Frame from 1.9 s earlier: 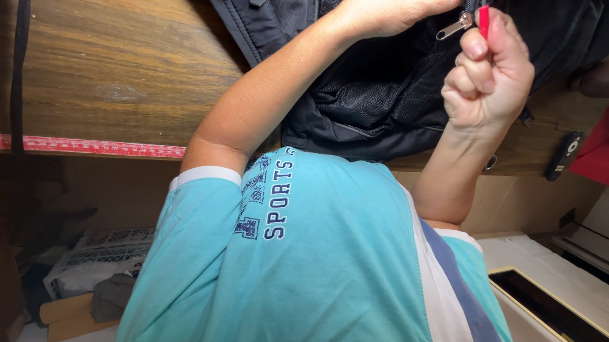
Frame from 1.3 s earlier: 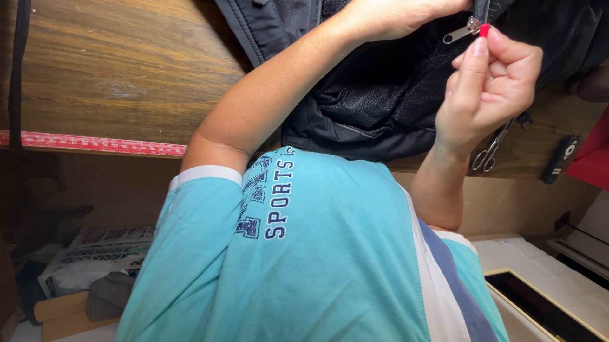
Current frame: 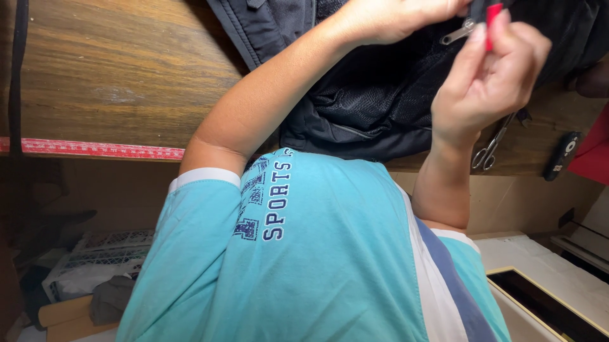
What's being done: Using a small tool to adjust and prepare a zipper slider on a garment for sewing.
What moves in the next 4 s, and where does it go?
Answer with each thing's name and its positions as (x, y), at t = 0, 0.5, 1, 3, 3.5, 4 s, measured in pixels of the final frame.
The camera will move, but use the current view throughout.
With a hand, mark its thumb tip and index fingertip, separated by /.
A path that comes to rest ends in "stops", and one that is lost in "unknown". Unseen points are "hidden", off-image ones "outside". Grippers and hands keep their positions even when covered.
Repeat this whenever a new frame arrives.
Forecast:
red-handled seam ripper: (493, 21) (470, 55) (467, 56) hidden (455, 31) (478, 85)
black zippered backpack: (381, 76) (380, 74) (376, 74) (385, 78) (375, 81) (386, 88)
left hand: (463, 2)/(461, 23) outside/(472, 19) (456, 16)/(451, 26) (420, 37)/(418, 26) (426, 33)/(411, 42) (445, 36)/(442, 47)
right hand: (492, 27)/(501, 15) (466, 72)/(469, 64) (462, 71)/(467, 62) (484, 9)/(496, 2) (473, 27)/(453, 38) (481, 89)/(482, 79)

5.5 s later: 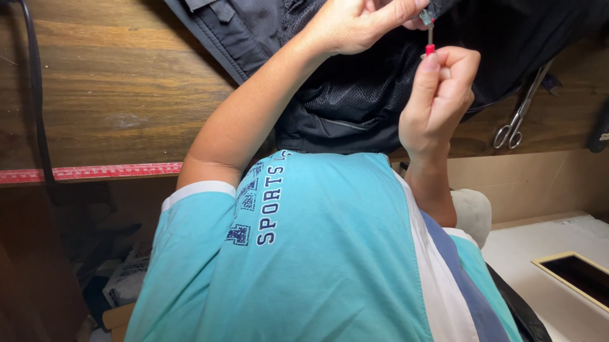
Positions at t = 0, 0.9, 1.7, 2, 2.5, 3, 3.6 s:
red-handled seam ripper: (430, 49) (441, 53) (460, 38) (462, 40) (469, 29) (463, 32) (467, 25)
left hand: (421, 1)/(424, 21) outside/(433, 20) (446, 3)/(450, 17) outside/(448, 16) outside/(437, 13) outside/(429, 10) (439, 0)/(432, 19)
right hand: (438, 58)/(432, 65) (433, 52)/(438, 59) (466, 45)/(463, 57) (459, 52)/(460, 57) (473, 39)/(475, 48) (462, 37)/(465, 42) (461, 26)/(472, 34)

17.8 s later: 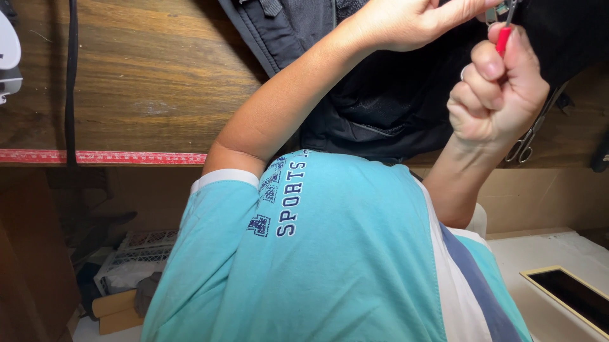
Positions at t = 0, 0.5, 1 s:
right hand: (512, 40)/(496, 32) (493, 49)/(496, 45) (507, 43)/(498, 41)

